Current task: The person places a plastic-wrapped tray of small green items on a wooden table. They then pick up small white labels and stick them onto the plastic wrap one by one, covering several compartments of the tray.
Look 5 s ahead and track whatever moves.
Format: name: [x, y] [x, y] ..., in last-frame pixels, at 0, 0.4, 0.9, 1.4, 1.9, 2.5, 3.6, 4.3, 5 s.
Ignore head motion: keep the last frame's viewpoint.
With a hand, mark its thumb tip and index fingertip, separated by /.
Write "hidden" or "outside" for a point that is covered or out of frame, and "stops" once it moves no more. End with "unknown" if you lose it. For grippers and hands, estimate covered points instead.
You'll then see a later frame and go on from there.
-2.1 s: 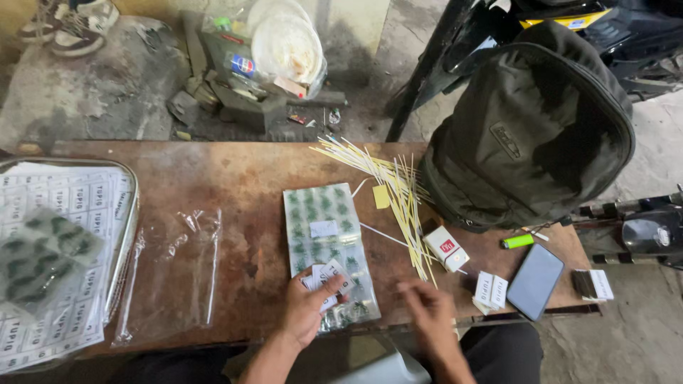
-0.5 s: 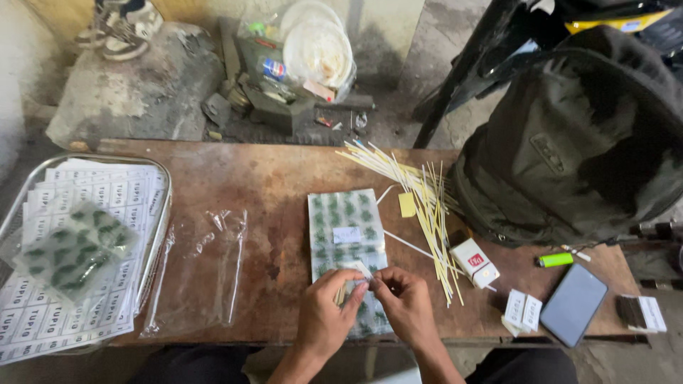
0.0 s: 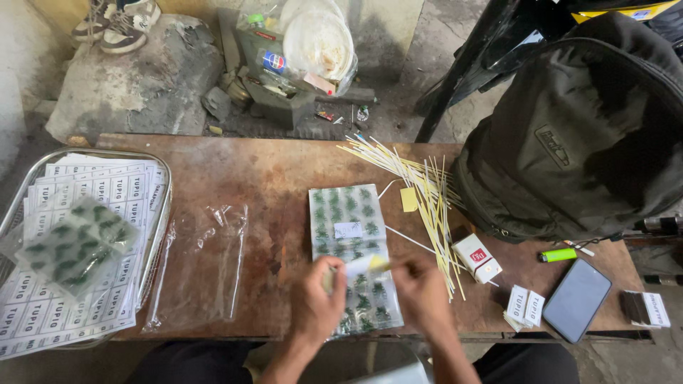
bunch of white TUPIG labels: [329, 279] [347, 289] [322, 274] [299, 260] [276, 247] [326, 271] [335, 282] [321, 270] hidden
white TUPIG label: [357, 267] [377, 292] [350, 270] [350, 266] hidden hidden hidden hidden hidden
white TUPIG label: hidden hidden hidden hidden hidden [336, 261] [347, 274] [336, 258] [351, 272]
yellow label backing paper: [378, 262] [420, 210] stops
yellow label backing paper: hidden hidden hidden hidden hidden hidden hidden [414, 210] [389, 192]
left hand: [344, 268]/[345, 268] [359, 285]/[354, 285] [345, 272]/[335, 276] [332, 296]/[333, 274] [300, 237]/[297, 226] [342, 269]/[345, 267] [359, 278]/[348, 271] [336, 261]/[331, 265] [344, 271]/[336, 275]
right hand: [395, 267]/[391, 266] [366, 296]/[367, 284] [362, 271]/[367, 271] [362, 264]/[376, 257] [360, 273]/[361, 257] [359, 276]/[353, 271] [367, 285]/[368, 291] [411, 246]/[407, 258] [362, 272]/[367, 272]

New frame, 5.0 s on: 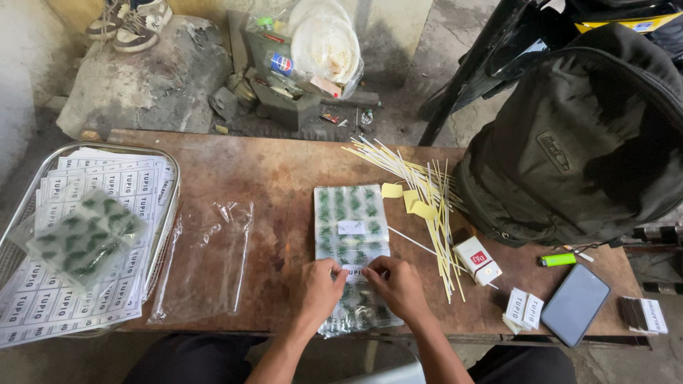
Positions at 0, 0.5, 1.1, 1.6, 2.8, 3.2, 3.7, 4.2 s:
bunch of white TUPIG labels: hidden hidden [281, 245] [327, 268] [339, 276] [343, 280] hidden hidden
white TUPIG label: hidden hidden hidden [344, 267] [353, 270] [362, 274] [364, 282] [356, 270]
left hand: [348, 270]/[339, 274] [331, 294]/[329, 278] [301, 229]/[300, 229] [339, 258]/[342, 247] [364, 274]/[358, 263] [361, 270]/[358, 272] [362, 273]/[357, 276] [348, 269]/[341, 273]
right hand: [366, 272]/[371, 272] [364, 264]/[378, 256] [353, 274]/[359, 243] [361, 272]/[356, 267] [369, 276]/[368, 278] [372, 276]/[375, 282] [364, 288]/[368, 279] [367, 268]/[370, 268]

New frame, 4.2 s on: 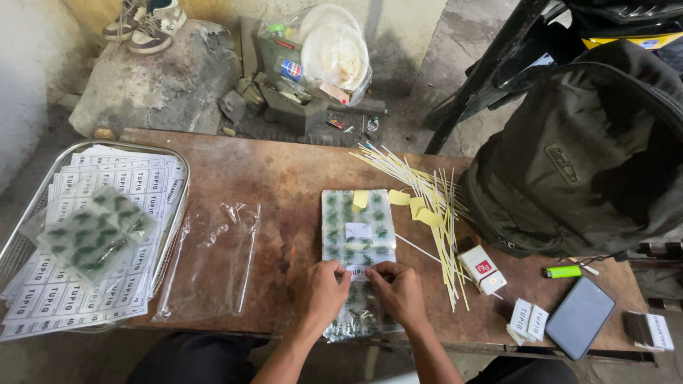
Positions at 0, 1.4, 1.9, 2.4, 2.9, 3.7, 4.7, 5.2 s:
bunch of white TUPIG labels: hidden [327, 271] [345, 275] [346, 287] [353, 294] [356, 288] [358, 287] [361, 293]
white TUPIG label: hidden [337, 259] [358, 272] [366, 284] [369, 291] [371, 288] [370, 281] [373, 290]
left hand: [351, 272]/[343, 275] [335, 260]/[340, 243] [361, 278]/[355, 277] [366, 288]/[369, 282] [371, 294]/[369, 291] [375, 287]/[366, 283] [368, 286]/[366, 288] [374, 290]/[368, 288]
right hand: [369, 271]/[373, 272] [364, 281]/[361, 272] [373, 288]/[377, 260] [377, 290]/[373, 289] [379, 297]/[379, 289] [381, 295]/[382, 298] [400, 285]/[398, 288] [381, 294]/[380, 292]

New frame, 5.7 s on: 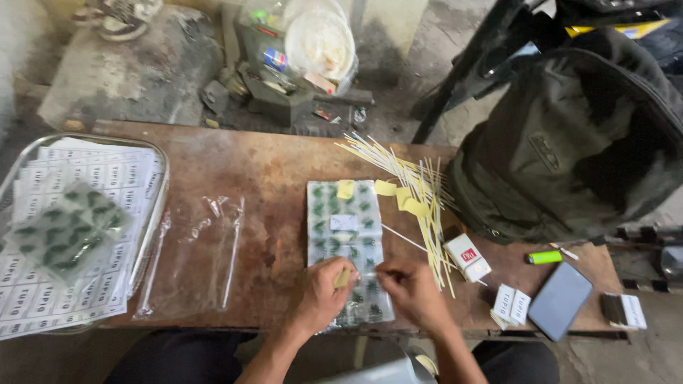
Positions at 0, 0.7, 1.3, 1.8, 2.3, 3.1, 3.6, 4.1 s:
bunch of white TUPIG labels: [341, 278] [331, 273] [326, 268] [332, 269] [300, 251] [337, 267] [335, 277] [335, 270]
white TUPIG label: [356, 277] [359, 265] [350, 268] [346, 267] hidden hidden hidden hidden
white TUPIG label: hidden hidden hidden hidden hidden [349, 261] [366, 271] [356, 275]
yellow label backing paper: hidden [415, 233] [428, 196] stops
left hand: [355, 276]/[351, 274] [350, 273]/[345, 275] [345, 266]/[328, 271] [340, 274]/[332, 266] [320, 247]/[319, 245] [355, 277]/[356, 271] [342, 274]/[349, 251] [357, 272]/[359, 273]
right hand: [382, 278]/[379, 273] [423, 245]/[419, 248] [362, 271]/[363, 271] [357, 264]/[370, 263] [357, 285]/[362, 285] [366, 271]/[366, 255] [380, 268]/[384, 264] [372, 280]/[365, 280]

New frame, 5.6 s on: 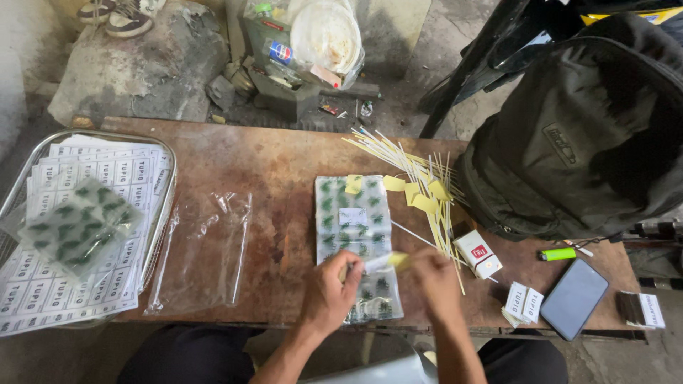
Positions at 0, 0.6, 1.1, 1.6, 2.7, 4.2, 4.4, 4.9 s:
bunch of white TUPIG labels: [344, 273] hidden hidden [292, 241] [333, 265] [341, 272] [339, 268] hidden
white TUPIG label: [376, 263] [357, 264] [351, 260] hidden hidden hidden hidden hidden
yellow label backing paper: [398, 259] [426, 208] stops
yellow label backing paper: hidden hidden hidden hidden hidden [383, 261] [425, 207] [408, 200]
left hand: [362, 265]/[359, 268] [356, 268]/[344, 273] [346, 266]/[337, 265] [315, 233]/[315, 228] [356, 262]/[358, 265] [362, 262]/[359, 267] [353, 257]/[348, 259] [351, 265]/[336, 267]
right hand: [411, 258]/[409, 259] [372, 274]/[376, 273] [364, 259]/[373, 259] [351, 286]/[356, 289] [373, 279]/[371, 270] [394, 269]/[392, 266] [418, 247]/[415, 250] [368, 269]/[371, 272]

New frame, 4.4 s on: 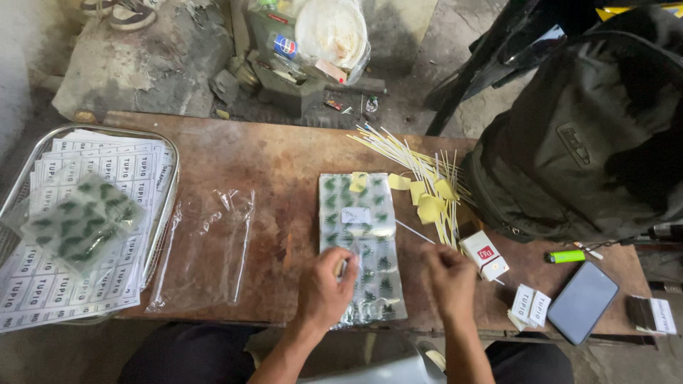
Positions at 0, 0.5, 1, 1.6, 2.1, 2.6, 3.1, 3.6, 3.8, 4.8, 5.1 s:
bunch of white TUPIG labels: [341, 268] hidden hidden [285, 258] [329, 257] [344, 270] [346, 269] [346, 274] [336, 263] [352, 278] [336, 264]
white TUPIG label: hidden hidden hidden hidden [345, 250] [359, 267] [363, 266] [375, 271] [429, 234] [376, 277] [362, 258]
yellow label backing paper: [429, 206] [411, 199] stops
left hand: [355, 257]/[351, 258] [353, 265]/[339, 266] [346, 266]/[336, 264] [298, 226]/[295, 217] [345, 252]/[345, 252] [367, 267]/[364, 266] [369, 270]/[365, 267] [366, 262]/[363, 263] [358, 257]/[355, 258] [375, 276]/[370, 275] [357, 263]/[355, 269]
right hand: [421, 246]/[419, 250] [371, 269]/[373, 272] [364, 256]/[375, 254] [359, 267]/[365, 242] [365, 269]/[360, 261] [374, 272]/[371, 272] [377, 274]/[377, 277] [393, 265]/[391, 268] [434, 249]/[427, 253] [381, 281]/[383, 284] [433, 243]/[428, 248]

